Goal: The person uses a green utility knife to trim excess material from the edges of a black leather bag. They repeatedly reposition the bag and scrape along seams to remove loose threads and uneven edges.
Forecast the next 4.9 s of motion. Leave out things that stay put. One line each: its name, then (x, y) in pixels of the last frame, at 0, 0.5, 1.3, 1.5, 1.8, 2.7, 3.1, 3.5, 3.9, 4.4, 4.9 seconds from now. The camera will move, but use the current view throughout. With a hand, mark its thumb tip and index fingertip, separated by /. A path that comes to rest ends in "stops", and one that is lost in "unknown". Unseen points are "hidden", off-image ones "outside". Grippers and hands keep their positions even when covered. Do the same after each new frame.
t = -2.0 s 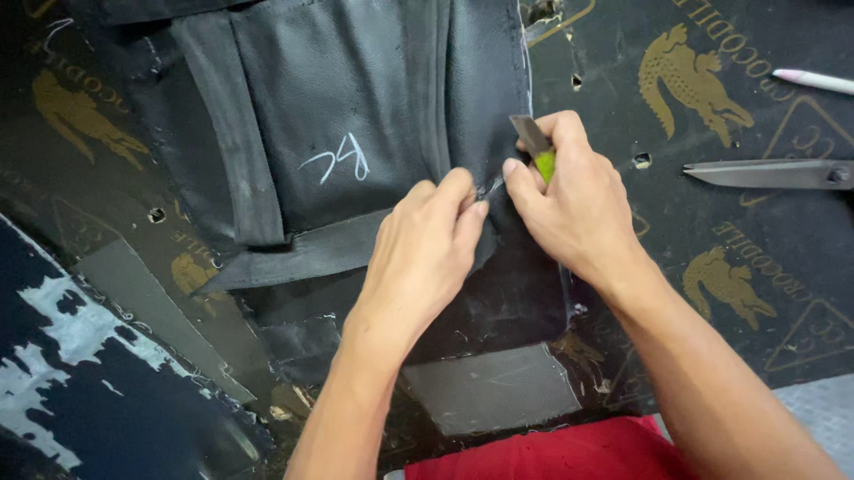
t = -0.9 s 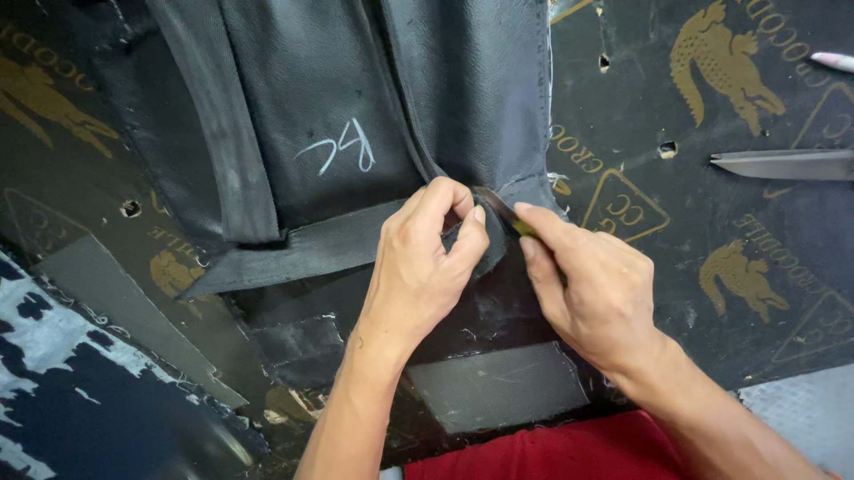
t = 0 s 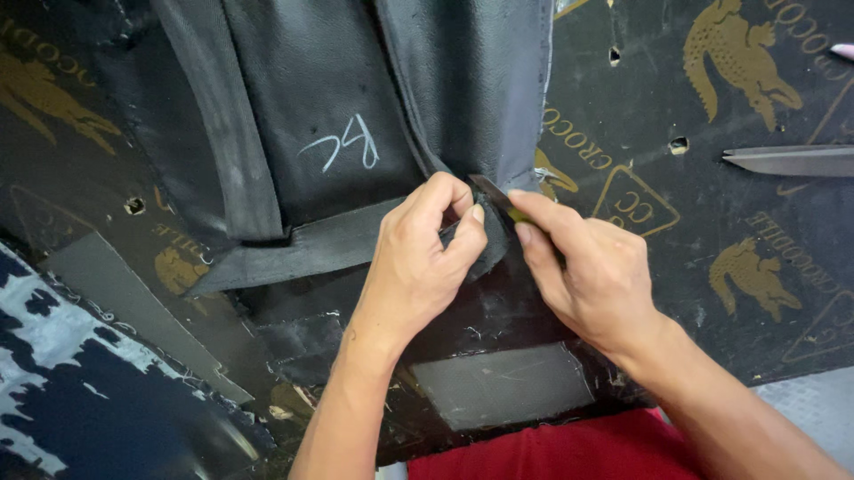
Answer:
green utility knife: (512, 213) (565, 213) (528, 217) (518, 216) (519, 218) (536, 216) (568, 198) (535, 194) (520, 209) (511, 228) (518, 238)
left hand: (481, 211)/(462, 213) (502, 200)/(481, 196) (485, 211)/(465, 204) (482, 210)/(462, 204) (480, 210)/(463, 205) (463, 208)/(444, 195) (517, 218)/(481, 218) (507, 201)/(492, 204) (495, 214)/(466, 226) (485, 219)/(458, 232) (479, 222)/(452, 238)
right hand: (523, 227)/(522, 196) (565, 221)/(564, 209) (529, 222)/(545, 205) (519, 224)/(534, 199) (517, 225)/(531, 194) (538, 224)/(556, 195) (578, 202)/(578, 199) (548, 197)/(555, 188) (520, 211)/(533, 193) (508, 234)/(509, 202) (517, 243)/(515, 211)

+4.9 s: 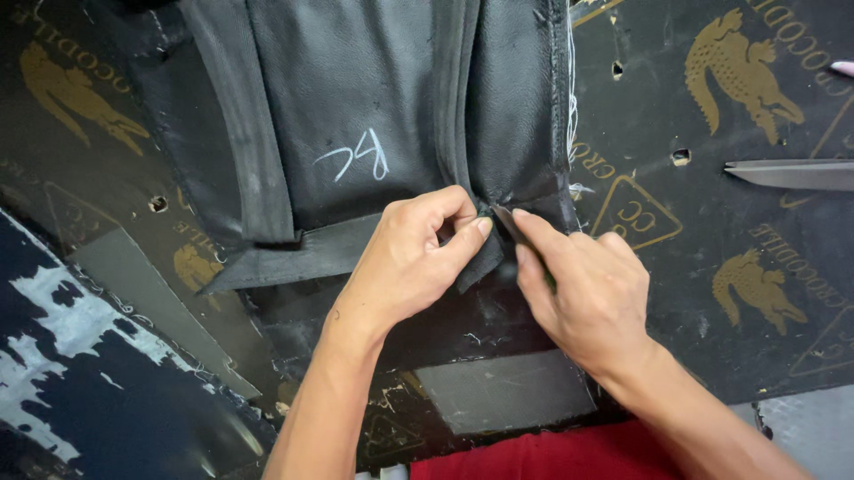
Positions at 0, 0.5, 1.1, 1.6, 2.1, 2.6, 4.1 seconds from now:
green utility knife: (522, 240) (504, 225) (506, 224) (502, 218) (507, 226) (504, 222) (507, 235)
right hand: (521, 245)/(519, 213) (511, 234)/(508, 206) (513, 233)/(512, 206) (510, 225)/(507, 200) (519, 237)/(516, 210) (512, 235)/(511, 206) (512, 251)/(513, 222)

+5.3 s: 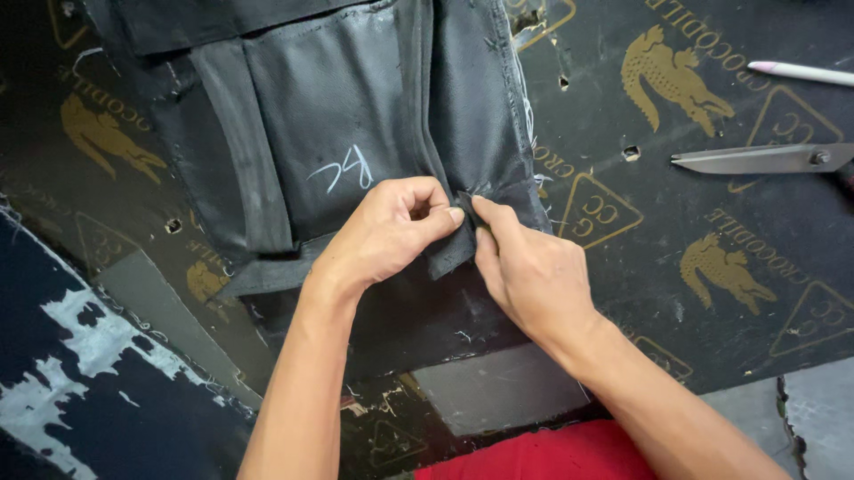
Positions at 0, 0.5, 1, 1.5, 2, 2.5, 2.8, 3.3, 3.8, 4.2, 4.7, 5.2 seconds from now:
green utility knife: (474, 215) (474, 214) (518, 216) (481, 241) (478, 248) (528, 247) (503, 232) (466, 244) (450, 250) (451, 255) (470, 251) (468, 230)
left hand: (461, 214)/(439, 234) (461, 216)/(439, 234) (469, 214)/(440, 225) (452, 195)/(435, 198) (456, 185)/(432, 184) (490, 214)/(465, 192) (480, 196)/(451, 196) (459, 190)/(413, 195) (445, 185)/(402, 196) (435, 180)/(388, 197) (442, 184)/(407, 191) (451, 190)/(442, 190)
right hand: (480, 233)/(480, 204) (480, 233)/(480, 204) (524, 201)/(524, 193) (487, 224)/(494, 232) (483, 222)/(494, 233) (540, 221)/(534, 227) (523, 216)/(517, 222) (477, 216)/(481, 240) (459, 225)/(465, 245) (458, 229)/(462, 248) (484, 226)/(477, 247) (479, 201)/(486, 232)

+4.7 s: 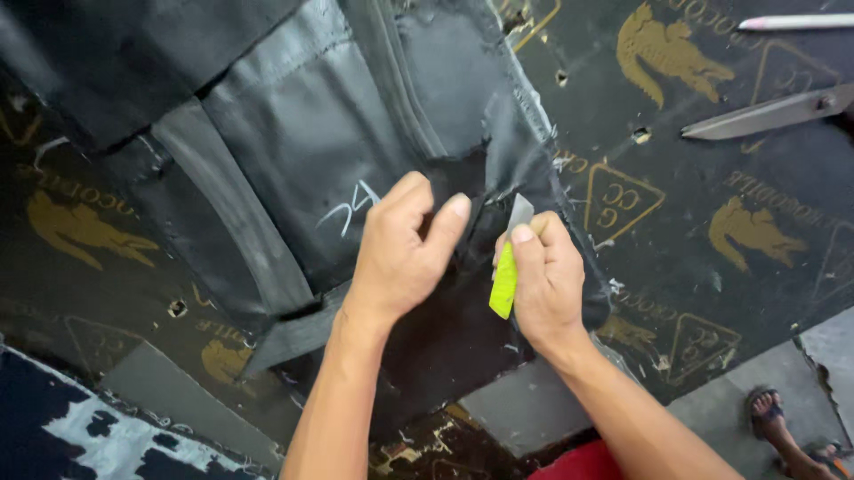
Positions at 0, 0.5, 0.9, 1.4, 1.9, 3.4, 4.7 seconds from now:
green utility knife: (508, 257) (504, 236) (500, 252) (494, 258) (494, 257) (481, 265) (484, 268)
left hand: (473, 195)/(436, 209) (483, 199)/(469, 201) (467, 204)/(456, 202) (462, 211)/(454, 208) (441, 210)/(432, 217) (420, 232)/(418, 244) (455, 252)/(437, 262)
right hand: (519, 229)/(514, 252) (510, 205)/(522, 235) (499, 221)/(519, 243) (490, 227)/(508, 242) (487, 228)/(508, 244) (470, 241)/(499, 251) (475, 244)/(495, 252)

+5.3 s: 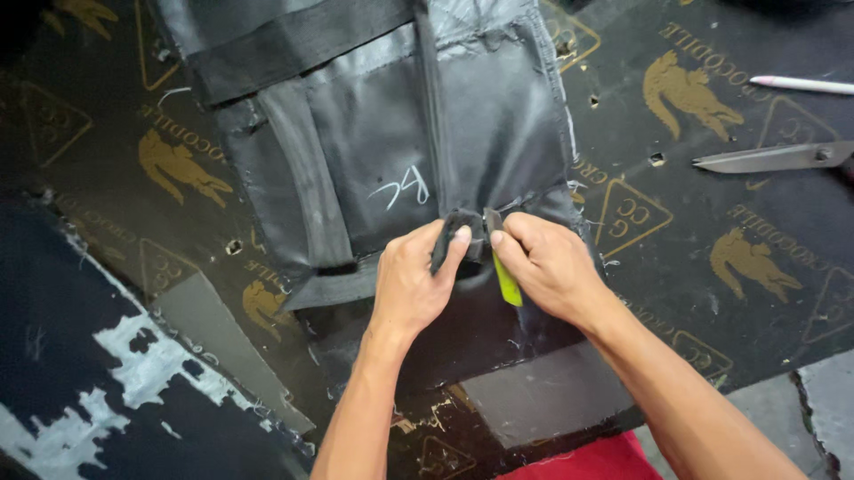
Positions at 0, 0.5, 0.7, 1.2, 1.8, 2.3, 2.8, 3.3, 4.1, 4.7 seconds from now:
green utility knife: (500, 259) (506, 262) (499, 262) (511, 255) (512, 262) (512, 267) (497, 279) (492, 279) (511, 260) (468, 268)
black leather bag: (408, 187) (408, 187) (409, 191) (410, 195) (408, 197) (406, 196) (407, 197) (400, 197) (382, 196) (388, 189)
left hand: (468, 232)/(450, 242) (460, 232)/(443, 248) (460, 239)/(448, 247) (459, 249)/(448, 257) (466, 273)/(462, 264) (471, 256)/(456, 256) (462, 246)/(450, 246) (422, 230)/(403, 254) (427, 231)/(402, 222) (445, 230)/(427, 228)
right hand: (496, 235)/(518, 249) (496, 239)/(516, 254) (492, 238)/(513, 252) (505, 232)/(523, 245) (489, 250)/(506, 247) (515, 238)/(532, 257) (493, 254)/(513, 263) (486, 257)/(506, 267) (524, 242)/(517, 255) (469, 227)/(469, 238)

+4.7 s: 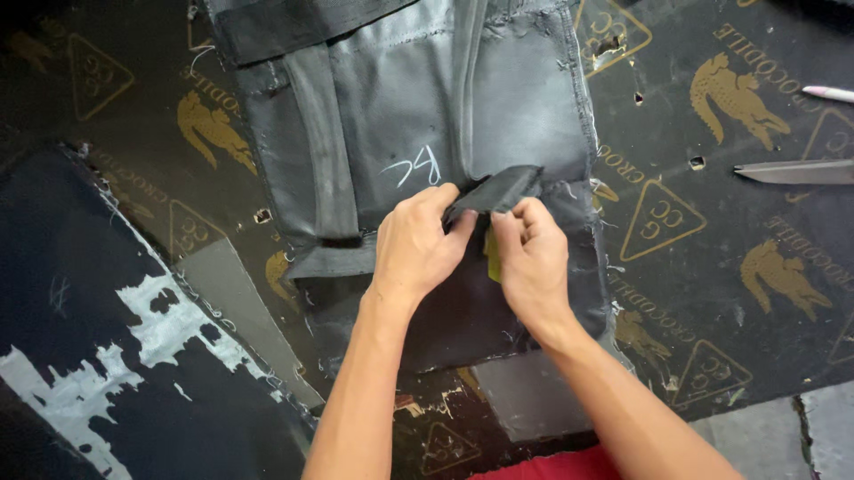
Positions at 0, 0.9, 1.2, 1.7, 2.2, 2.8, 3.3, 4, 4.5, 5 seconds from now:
green utility knife: (494, 253) (479, 244) (476, 254) (476, 263) (599, 195) (501, 120) (493, 132) (488, 142) (488, 144) (517, 132)
black leather bag: (422, 167) (418, 165) (420, 164) (416, 167) (418, 140) (438, 59) (442, 85) (435, 97) (436, 96) (436, 88)
left hand: (475, 212)/(456, 209) (456, 203)/(448, 198) (444, 199)/(438, 205) (430, 199)/(432, 204) (454, 154)/(444, 148) (464, 77)/(462, 78) (460, 81)/(463, 90) (441, 83)/(453, 106) (425, 74)/(449, 105) (445, 89)/(453, 89)
right hand: (499, 212)/(497, 224) (478, 216)/(484, 234) (472, 226)/(484, 242) (472, 234)/(488, 250) (612, 173)/(598, 167) (506, 128)/(519, 86) (495, 146)/(507, 102) (499, 150)/(499, 111) (498, 151)/(499, 118) (520, 149)/(546, 102)

